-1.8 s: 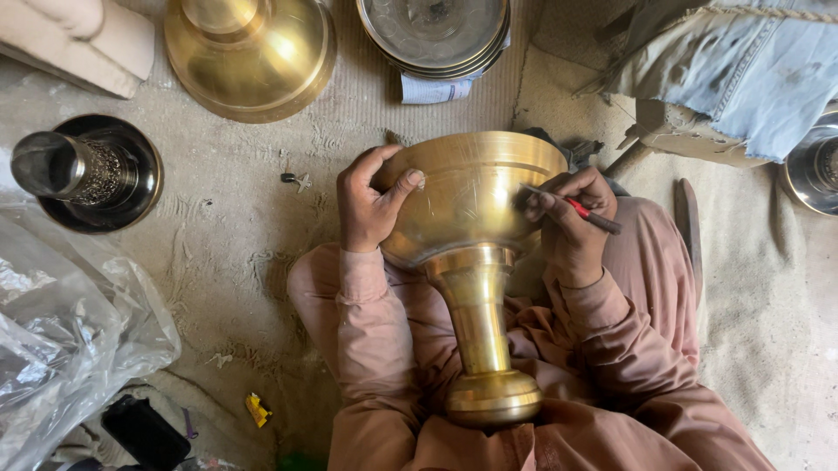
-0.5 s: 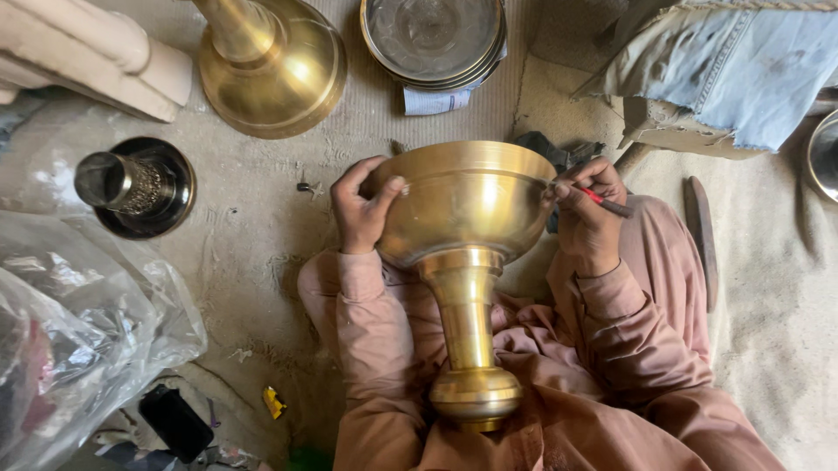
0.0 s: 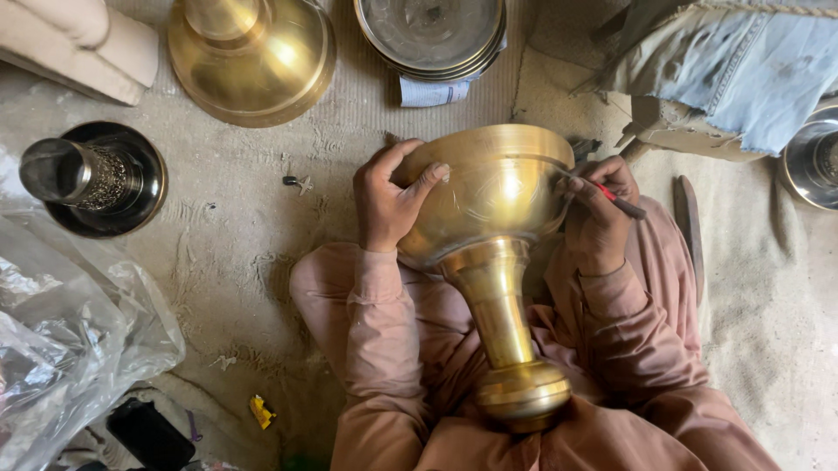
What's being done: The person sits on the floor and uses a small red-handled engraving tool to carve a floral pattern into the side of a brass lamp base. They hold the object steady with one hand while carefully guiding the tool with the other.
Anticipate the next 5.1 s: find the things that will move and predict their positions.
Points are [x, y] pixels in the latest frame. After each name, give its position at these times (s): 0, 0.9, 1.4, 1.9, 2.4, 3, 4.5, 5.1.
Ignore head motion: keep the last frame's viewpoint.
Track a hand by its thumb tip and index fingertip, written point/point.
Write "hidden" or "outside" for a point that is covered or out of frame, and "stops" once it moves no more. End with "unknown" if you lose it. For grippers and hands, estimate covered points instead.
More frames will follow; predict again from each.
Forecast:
red-handled engraving tool: [604, 192] [554, 228] [538, 242] [557, 218] [562, 220] [562, 225] [529, 250] [561, 209]
right hand: [576, 178]/[591, 179] [528, 208]/[539, 216] [510, 226]/[522, 231] [527, 210]/[537, 210] [529, 214]/[544, 218] [535, 212]/[545, 215] [501, 233]/[522, 245] [533, 212]/[534, 201]

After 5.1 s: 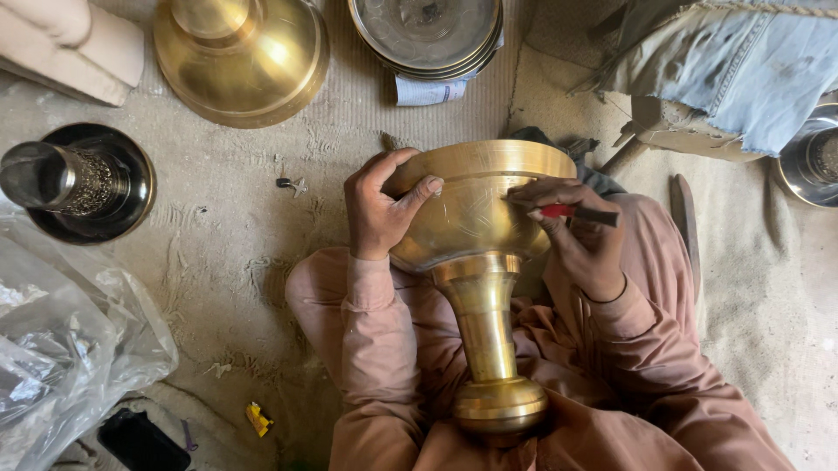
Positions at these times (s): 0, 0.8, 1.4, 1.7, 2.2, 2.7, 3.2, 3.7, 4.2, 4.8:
red-handled engraving tool: [560, 211] [542, 198] [546, 195] [555, 192] [532, 245] [530, 244] [526, 238] [532, 236] [528, 243] [521, 247]
right hand: [532, 214]/[534, 203] [523, 209]/[524, 195] [536, 213]/[530, 196] [541, 206]/[535, 195] [504, 230]/[518, 232] [506, 225]/[514, 231] [502, 220]/[515, 231] [510, 216]/[518, 224] [503, 225]/[515, 233] [491, 231]/[503, 239]

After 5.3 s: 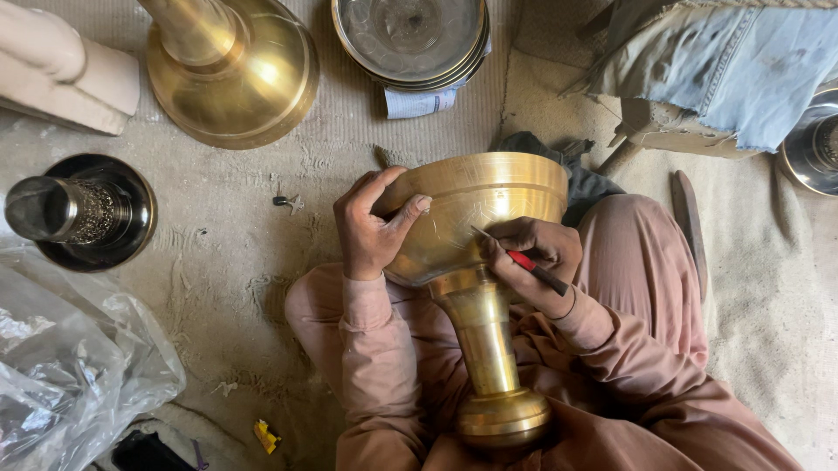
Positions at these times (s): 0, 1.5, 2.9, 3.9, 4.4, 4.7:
red-handled engraving tool: [521, 260] [545, 228] [545, 229] [545, 226] [551, 235] [552, 242]
left hand: [429, 199]/[403, 169] [442, 200]/[424, 165] stops
right hand: [492, 245]/[505, 251] [521, 236]/[528, 221] [518, 231]/[526, 220] [514, 226]/[524, 216] [522, 234]/[530, 224] [524, 240]/[534, 232]

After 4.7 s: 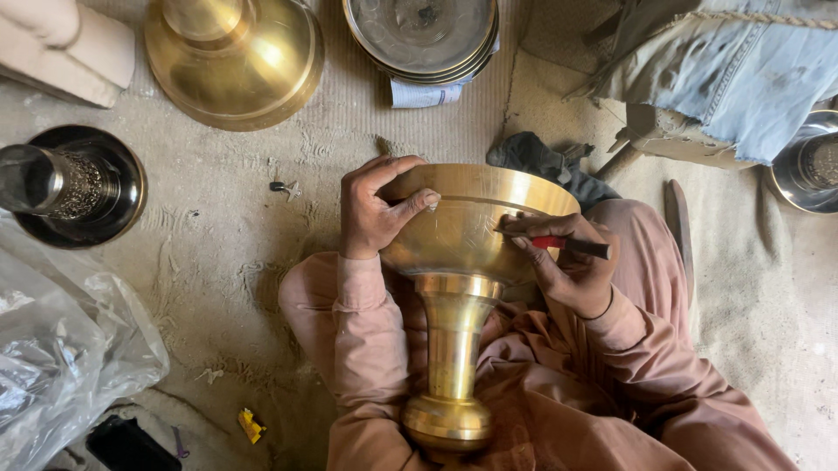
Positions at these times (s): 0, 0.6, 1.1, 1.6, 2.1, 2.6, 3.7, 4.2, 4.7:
red-handled engraving tool: [550, 242] [553, 240] [550, 230] [571, 220] [547, 230] [542, 230] [534, 245] [533, 240] [538, 248]
left hand: [440, 196]/[420, 161] [440, 197]/[422, 162] [440, 193]/[422, 159] [438, 175]/[418, 149] [438, 181]/[418, 155] [435, 183]/[417, 157] stops
right hand: [523, 239]/[533, 232] [524, 240]/[529, 234] [525, 240]/[528, 232] [540, 219]/[554, 210] [515, 224]/[523, 225] [510, 229]/[523, 231] [502, 236]/[514, 242] stops

